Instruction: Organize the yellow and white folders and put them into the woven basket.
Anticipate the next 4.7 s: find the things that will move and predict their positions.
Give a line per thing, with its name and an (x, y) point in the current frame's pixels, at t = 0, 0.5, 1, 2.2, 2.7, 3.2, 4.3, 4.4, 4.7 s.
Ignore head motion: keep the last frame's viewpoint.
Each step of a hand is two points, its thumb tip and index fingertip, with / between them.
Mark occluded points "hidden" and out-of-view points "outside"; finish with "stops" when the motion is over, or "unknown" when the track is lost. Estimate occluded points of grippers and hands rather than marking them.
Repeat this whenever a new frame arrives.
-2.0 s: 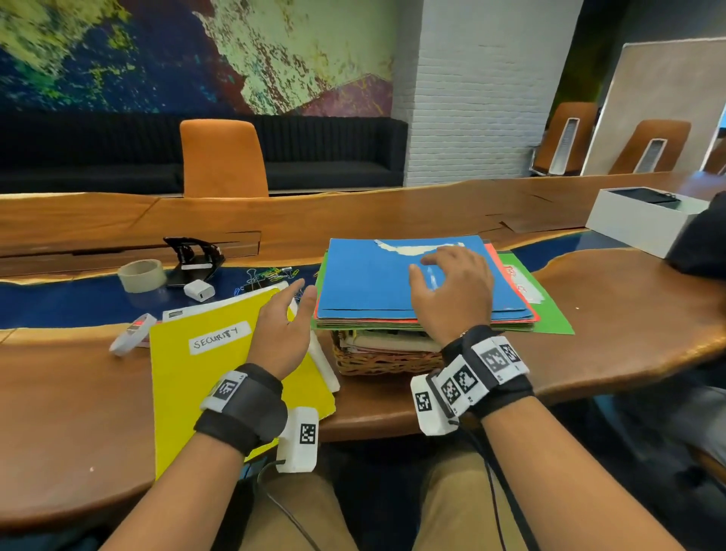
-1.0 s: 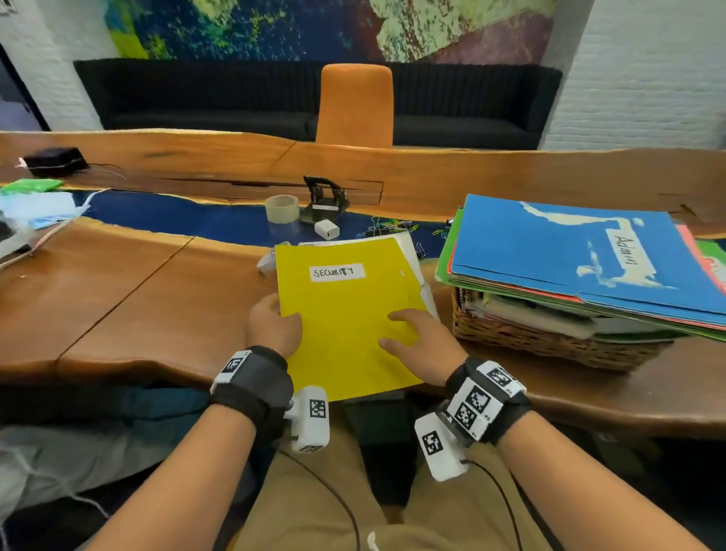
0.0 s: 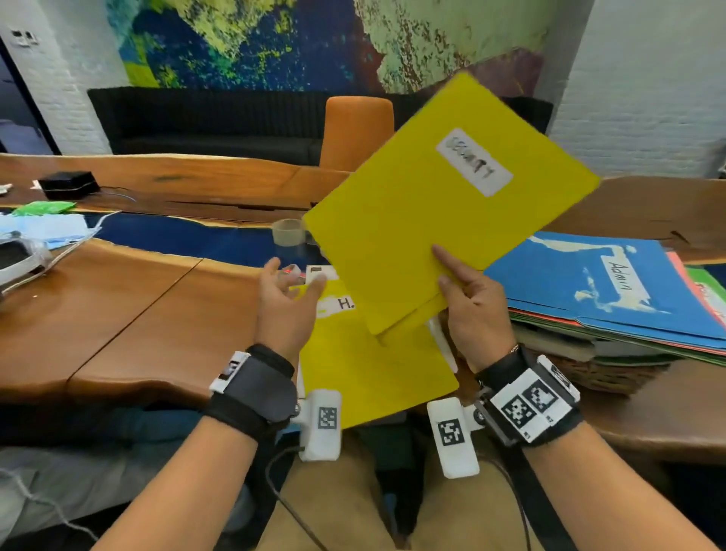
yellow folder labeled SECURITY: (445, 204) (471, 226) (596, 261) (599, 281) stops
yellow folder labeled H.R.: (372, 364) (372, 364) (372, 364) (372, 364) (365, 343) (364, 345) (385, 242) (405, 224) (461, 215)
left hand: (321, 273)/(279, 258) (361, 274)/(369, 258) (513, 315)/(475, 254) (442, 292)/(426, 275) (337, 328)/(310, 320) (318, 325)/(296, 321) (307, 289)/(271, 276) (332, 296)/(289, 279) (374, 295)/(354, 248)
right hand: (442, 275)/(437, 244) (507, 265)/(526, 230) (622, 321)/(687, 281) (510, 302)/(516, 286) (394, 362)/(411, 340) (395, 355)/(410, 341) (436, 282)/(436, 275) (447, 277)/(447, 272) (506, 264)/(543, 244)

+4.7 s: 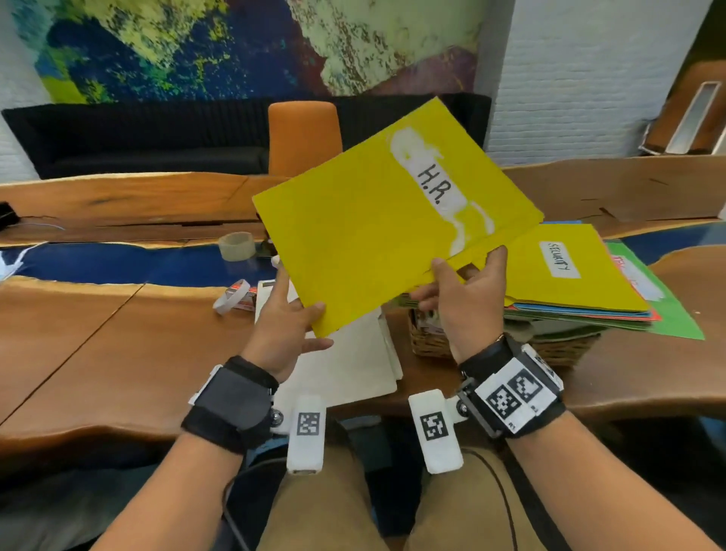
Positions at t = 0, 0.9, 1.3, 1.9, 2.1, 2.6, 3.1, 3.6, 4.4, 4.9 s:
yellow folder labeled H.R.: (391, 216) (531, 263) (530, 263) (500, 301) stops
white H.R. folder with black corner logo: (340, 358) (340, 358) (340, 358) (340, 358) (340, 358) (293, 339) (282, 307) (363, 217) (501, 249) (528, 260)
left hand: (321, 303)/(297, 258) (465, 293)/(418, 253) (455, 285)/(420, 248) (324, 298)/(306, 288) (279, 338)/(260, 331) (260, 347)/(260, 346) (223, 318)/(233, 318) (316, 322)/(310, 308) (389, 276)/(378, 250) (435, 295)/(421, 273)
right hand: (442, 259)/(475, 236) (592, 297)/(603, 293) (572, 292)/(589, 284) (377, 332)/(374, 324) (346, 362)/(352, 342) (337, 371)/(352, 353) (348, 310)/(341, 300) (374, 280)/(373, 283) (578, 257)/(582, 258) (609, 278)/(654, 265)

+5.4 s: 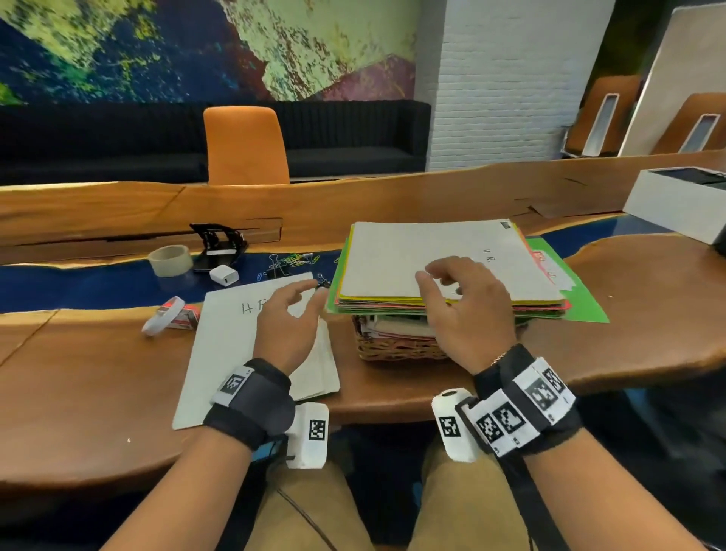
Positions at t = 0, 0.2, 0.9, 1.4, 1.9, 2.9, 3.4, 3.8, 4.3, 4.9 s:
white folder with large HR lettering: (244, 347) (244, 347) (235, 343) (210, 299) (322, 222) (431, 252) (436, 260) stops
left hand: (321, 288)/(318, 280) (265, 303)/(258, 295) (191, 356)/(197, 355) (158, 341)/(169, 322) (250, 324)/(243, 319) (335, 274)/(329, 260) (372, 305)/(344, 275) (368, 298)/(345, 275) (362, 280)/(342, 270) (332, 278)/(342, 283)
right hand: (422, 273)/(423, 273) (321, 322)/(319, 316) (296, 365)/(306, 347) (290, 325)/(322, 266) (343, 269)/(341, 258) (468, 288)/(508, 255) (473, 286)/(511, 264) (462, 294)/(498, 285) (458, 288)/(493, 282) (525, 267)/(567, 267)

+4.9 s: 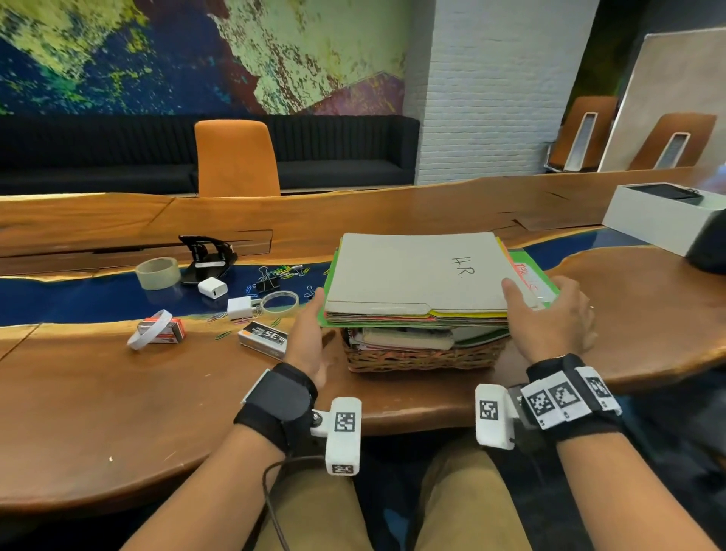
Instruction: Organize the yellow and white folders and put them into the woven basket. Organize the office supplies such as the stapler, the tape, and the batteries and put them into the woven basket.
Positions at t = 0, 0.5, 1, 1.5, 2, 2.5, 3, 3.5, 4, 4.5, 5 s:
white folder with large HR lettering: (420, 273) (421, 273) (424, 273) (436, 268) (448, 273) stops
black hole punch: (208, 259) (208, 259) (208, 259) (208, 259) (208, 259) (208, 259) (208, 259) (208, 259) (208, 259) (215, 249) (251, 213)
left hand: (322, 291)/(333, 296) (343, 287)/(341, 285) (349, 299)/(331, 305) (365, 293)/(362, 301) (313, 275)/(309, 282) (231, 327)/(232, 328) (240, 333)/(230, 325) (205, 267)/(206, 264) (183, 243)/(186, 240) (181, 234)/(184, 234) (226, 196)/(240, 205)
right hand: (509, 280)/(549, 280) (522, 284)/(531, 288) (500, 290)/(530, 281) (513, 290)/(536, 280) (447, 256)/(460, 254) (261, 332)/(272, 331) (270, 353)/(275, 334) (203, 262)/(208, 260) (188, 241)/(197, 229) (212, 218)/(207, 217) (251, 159)/(249, 171)

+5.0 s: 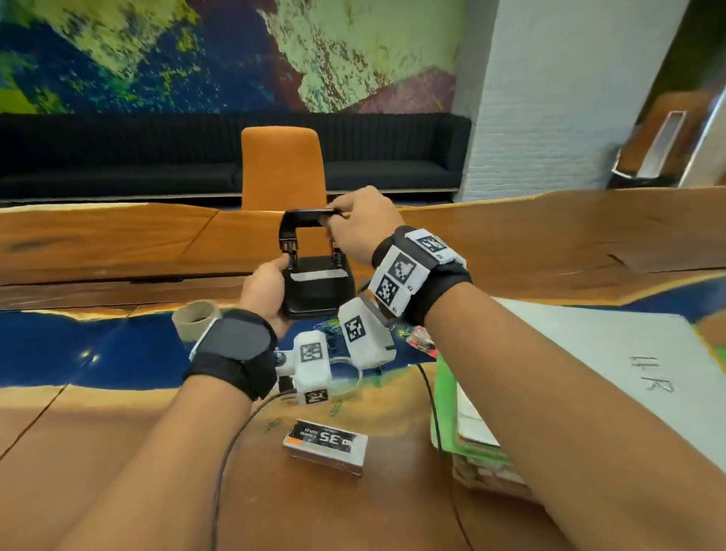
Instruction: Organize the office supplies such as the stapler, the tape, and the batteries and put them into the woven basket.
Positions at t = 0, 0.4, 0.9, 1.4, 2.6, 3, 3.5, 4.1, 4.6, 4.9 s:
black hole punch: (315, 267) (536, 283) (653, 350) (648, 330) stops
wide beige tape roll: (196, 319) (196, 319) (196, 319) (196, 319) (207, 319) (248, 289) (453, 293) (682, 419) outside outside
left hand: (290, 256)/(305, 263) (525, 295)/(506, 288) (657, 377)/(595, 346) (614, 329)/(596, 320) (230, 326)/(215, 325) (262, 295)/(240, 295) (462, 325)/(431, 310) (676, 432)/(622, 408) (724, 495)/(670, 440) outside/(673, 374)
right hand: (328, 214)/(324, 228) (577, 229)/(606, 255) outside/(714, 319) (712, 301)/(677, 259) (266, 311)/(268, 315) (291, 289)/(288, 291) (452, 314)/(459, 261) (703, 428)/(687, 409) outside outside

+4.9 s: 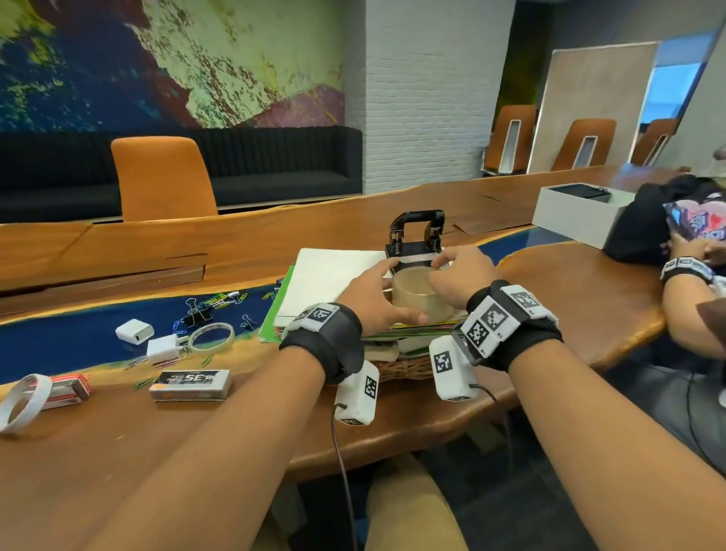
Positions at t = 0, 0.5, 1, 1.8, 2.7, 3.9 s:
thin clear tape roll: (211, 337) (211, 337) (211, 337) (189, 335) (150, 289) (428, 266)
thin white tape roll: (23, 403) (23, 403) (23, 403) (77, 348) (169, 381) (169, 381)
left hand: (432, 323)/(401, 261) (426, 313)/(399, 261) (206, 314)/(204, 307) (74, 352)/(79, 341) (156, 328)/(170, 305) (438, 288)/(404, 237)
right hand: (435, 275)/(429, 271) (393, 240)/(399, 233) (189, 278)/(188, 283) (215, 347)/(206, 349) (162, 314)/(176, 328) (434, 277)/(445, 280)

